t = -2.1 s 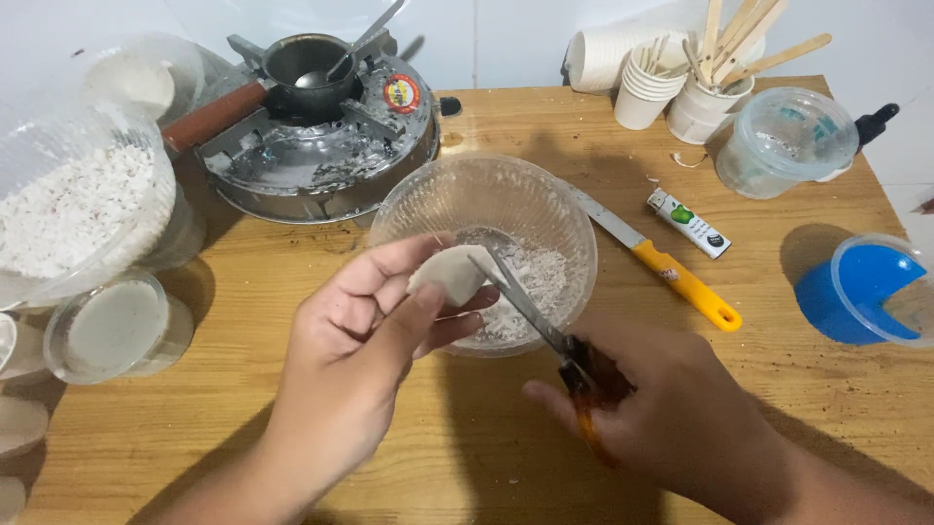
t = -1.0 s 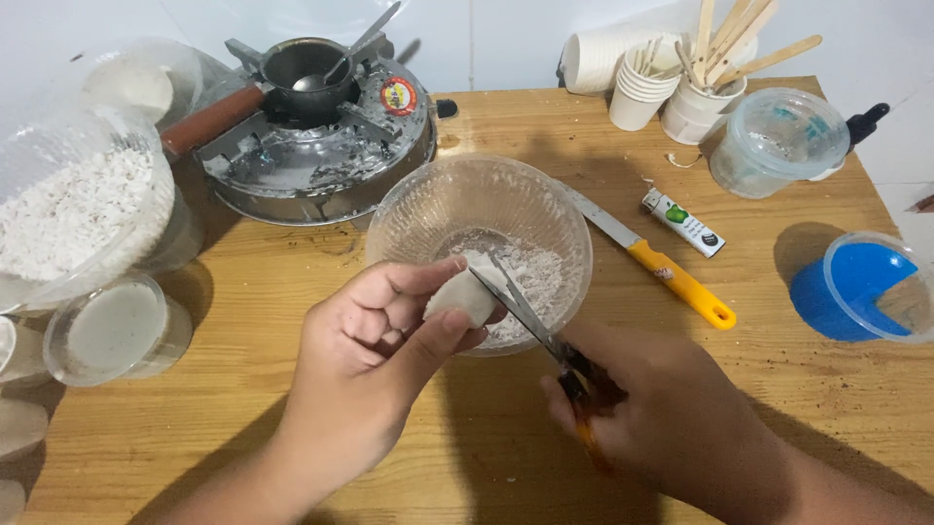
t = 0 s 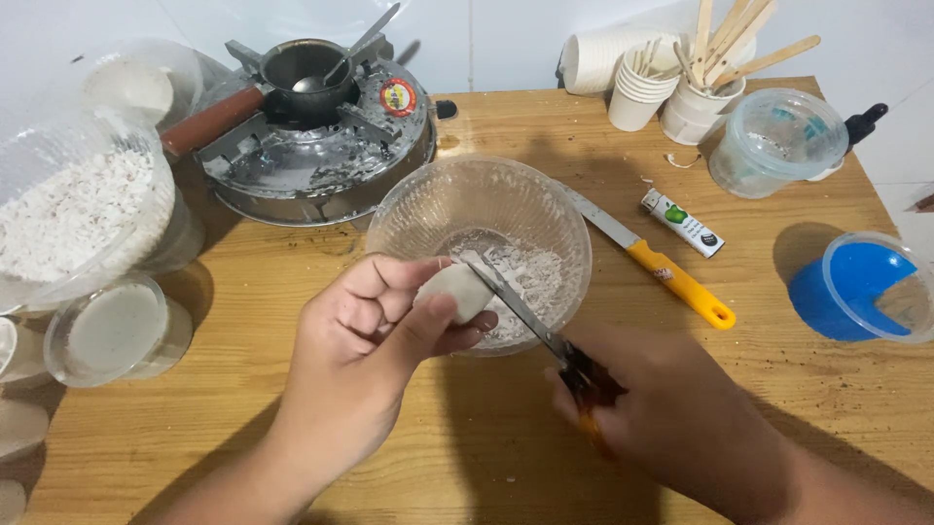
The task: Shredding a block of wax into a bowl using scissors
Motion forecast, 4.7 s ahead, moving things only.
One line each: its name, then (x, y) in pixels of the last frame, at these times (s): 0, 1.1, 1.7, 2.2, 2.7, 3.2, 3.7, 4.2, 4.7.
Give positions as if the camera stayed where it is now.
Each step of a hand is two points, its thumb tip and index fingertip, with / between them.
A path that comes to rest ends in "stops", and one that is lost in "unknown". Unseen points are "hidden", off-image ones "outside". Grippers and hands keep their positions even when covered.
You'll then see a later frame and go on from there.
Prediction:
left hand: (441, 300)/(449, 275) (415, 276)/(437, 252) (432, 291)/(443, 225) (437, 297)/(445, 247) (450, 308)/(459, 255) (444, 304)/(456, 249) (445, 306)/(450, 242) stops
right hand: (564, 384)/(575, 377) (557, 379)/(576, 385) (562, 376)/(571, 377) (560, 388)/(569, 381) (547, 400)/(560, 379) (548, 402)/(568, 391) (544, 406)/(566, 393) (547, 407)/(562, 390) (549, 395)/(579, 394)

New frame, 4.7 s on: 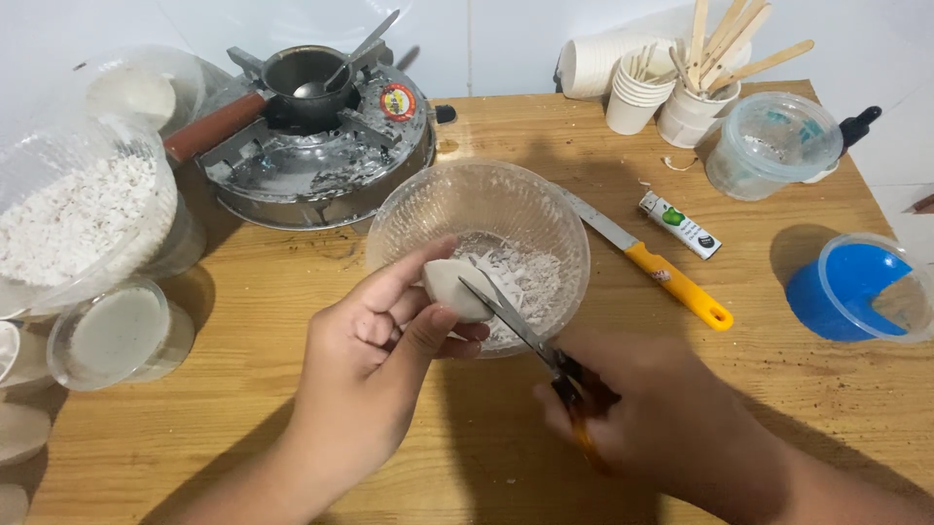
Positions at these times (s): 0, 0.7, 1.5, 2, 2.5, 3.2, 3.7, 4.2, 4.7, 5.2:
small white wax block: (460, 289) (459, 289) (464, 292) (438, 278) (457, 285) (456, 287) (456, 290) (459, 295) (453, 291) (452, 291)
left hand: (446, 306)/(451, 244) (446, 306)/(453, 242) (454, 310)/(461, 254) (446, 303)/(440, 235) (461, 319)/(441, 244) (465, 321)/(436, 252) (465, 326)/(434, 257) (467, 331)/(442, 262) (465, 325)/(431, 262) (462, 327)/(429, 257)
right hand: (549, 396)/(578, 395) (564, 381)/(571, 381) (568, 389)/(573, 383) (534, 391)/(544, 359) (530, 399)/(561, 379) (542, 403)/(540, 362) (544, 402)/(553, 376) (543, 406)/(557, 385) (539, 411)/(556, 391) (557, 385)/(560, 380)

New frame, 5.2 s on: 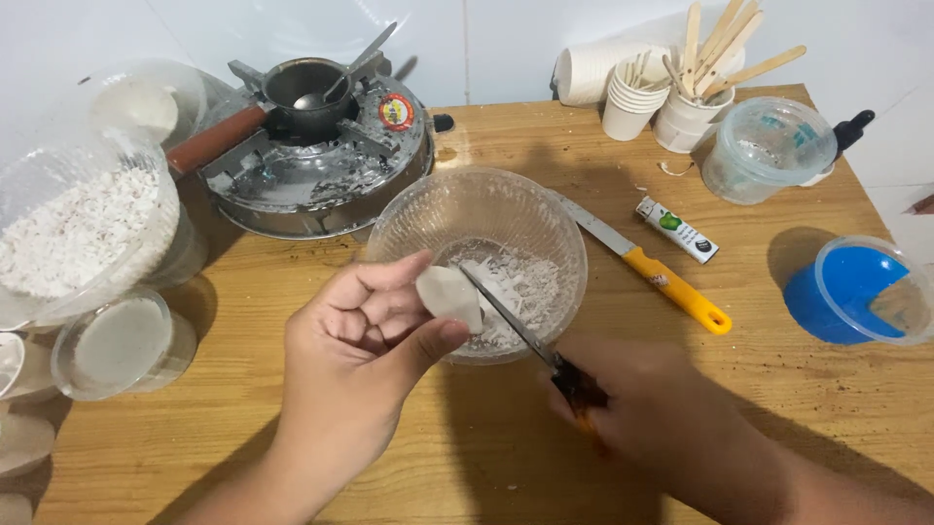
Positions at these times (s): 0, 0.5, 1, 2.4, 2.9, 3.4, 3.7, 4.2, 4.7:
small white wax block: (450, 298) (453, 298) (458, 300) (464, 297) (463, 292) stops
left hand: (459, 333)/(426, 264) (457, 324)/(441, 255) (455, 322)/(450, 251) (451, 318)/(451, 261) (462, 325)/(454, 246) (468, 329)/(462, 250) (469, 326)/(465, 252) (470, 336)/(469, 266) (467, 335)/(450, 247)
right hand: (556, 389)/(558, 385) (545, 397)/(569, 396) (546, 399)/(566, 392) (558, 388)/(561, 373) (560, 390)/(564, 375) (553, 382)/(562, 373) (536, 417)/(528, 362) (538, 413)/(547, 372) (541, 407)/(543, 367)

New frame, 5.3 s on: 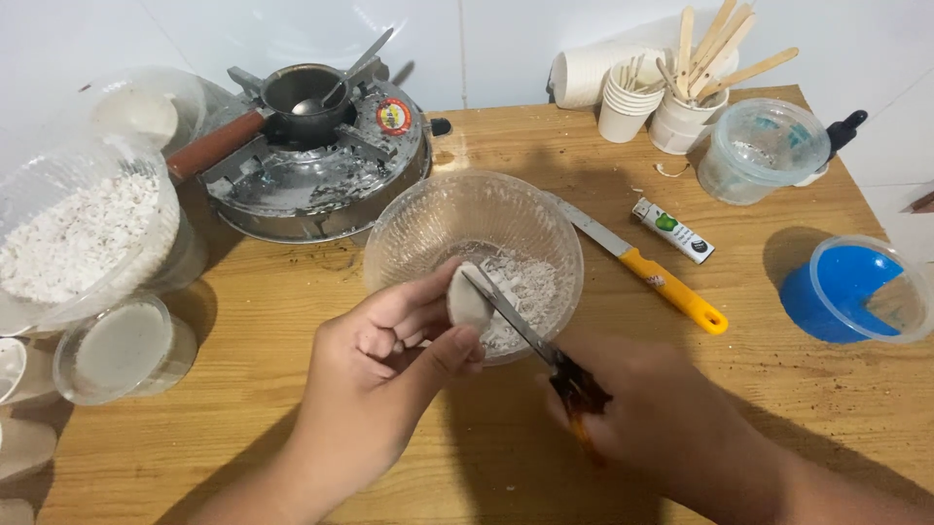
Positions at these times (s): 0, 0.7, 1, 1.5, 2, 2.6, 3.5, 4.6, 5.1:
small white wax block: (470, 299) (466, 297) (473, 303) (447, 286) (465, 304) (460, 302) (452, 299) stops
orange-handled scissors: (555, 362) (558, 361) (557, 362) (556, 370) (543, 378) stops
left hand: (469, 340)/(465, 267) (467, 335)/(463, 264) (475, 345)/(471, 269) (442, 319)/(438, 250) (463, 324)/(464, 265) (455, 322)/(445, 268) (451, 315)/(436, 271) stops
right hand: (555, 395)/(553, 371) (556, 386)/(560, 374) (554, 393)/(560, 378) (525, 415)/(551, 399) (518, 429)/(545, 415) (517, 437)/(554, 424) (520, 420)/(553, 408) stops

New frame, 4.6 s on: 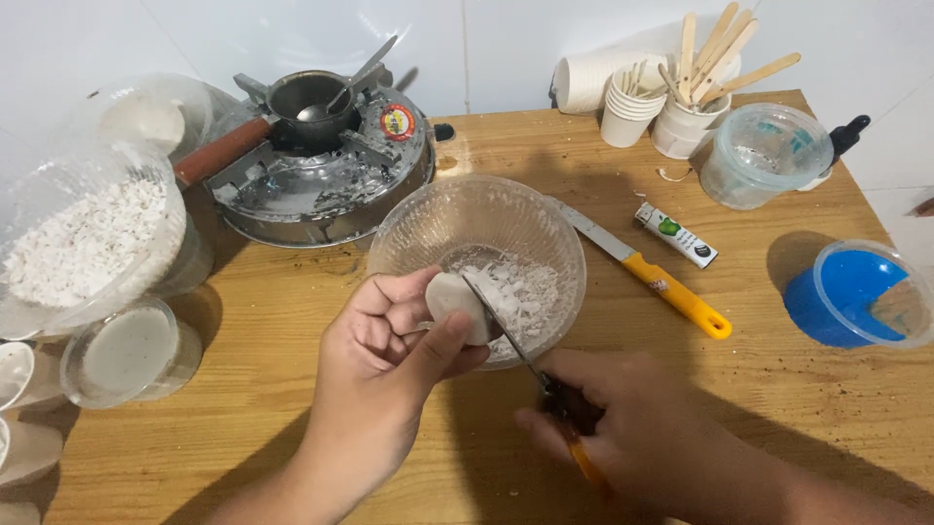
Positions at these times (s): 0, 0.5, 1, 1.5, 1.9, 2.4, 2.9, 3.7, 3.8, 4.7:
right hand: (524, 425)/(548, 413) (522, 422)/(552, 412) (517, 421)/(540, 404) (522, 412)/(553, 407) (523, 419)/(566, 416) (526, 412)/(564, 414) (523, 418)/(562, 415) (525, 417)/(562, 409) (519, 436)/(544, 407) (527, 414)/(569, 409)

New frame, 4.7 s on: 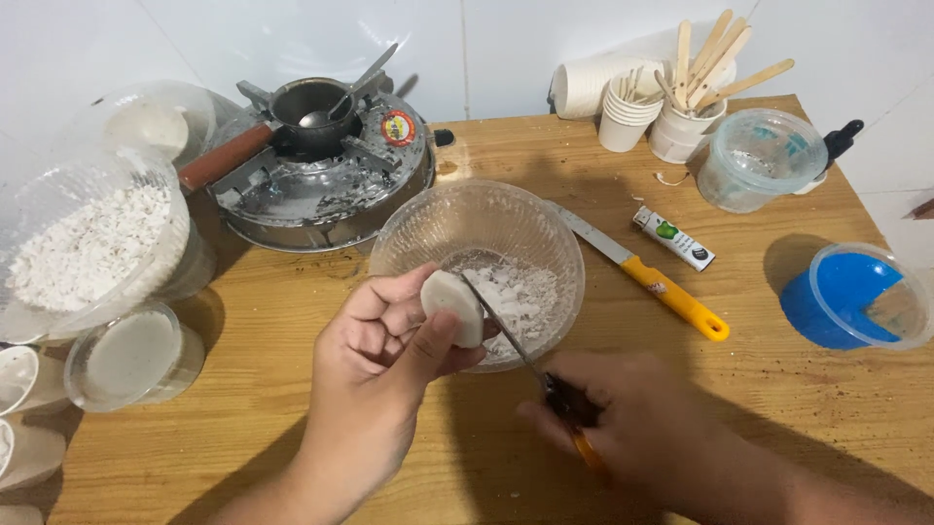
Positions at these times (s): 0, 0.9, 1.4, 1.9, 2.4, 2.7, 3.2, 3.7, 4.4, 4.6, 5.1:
small white wax block: (452, 308) (455, 310) (455, 310) (455, 310) (453, 307) (452, 308) (460, 312) (429, 307) (438, 285) (316, 256) hidden
orange-handled scissors: (546, 382) (544, 383) (545, 385) (547, 384) (545, 385) (545, 383) (548, 382) (548, 370) (592, 347) (622, 330) (624, 293)
left hand: (442, 322)/(434, 278) (452, 326)/(445, 271) (448, 323)/(447, 267) (449, 324)/(447, 265) (447, 324)/(445, 262) (446, 324)/(442, 265) (456, 329)/(454, 265) (402, 298)/(427, 257) (426, 296)/(438, 263) (328, 250)/(316, 206) (383, 321)/(375, 311)
right hand: (526, 416)/(568, 410) (522, 422)/(551, 409) (525, 422)/(564, 416) (527, 416)/(563, 413) (525, 417)/(567, 414) (529, 412)/(567, 411) (528, 409)/(559, 402) (520, 415)/(534, 384) (585, 406)/(568, 377) (664, 418)/(595, 337) (678, 346)/(602, 320)

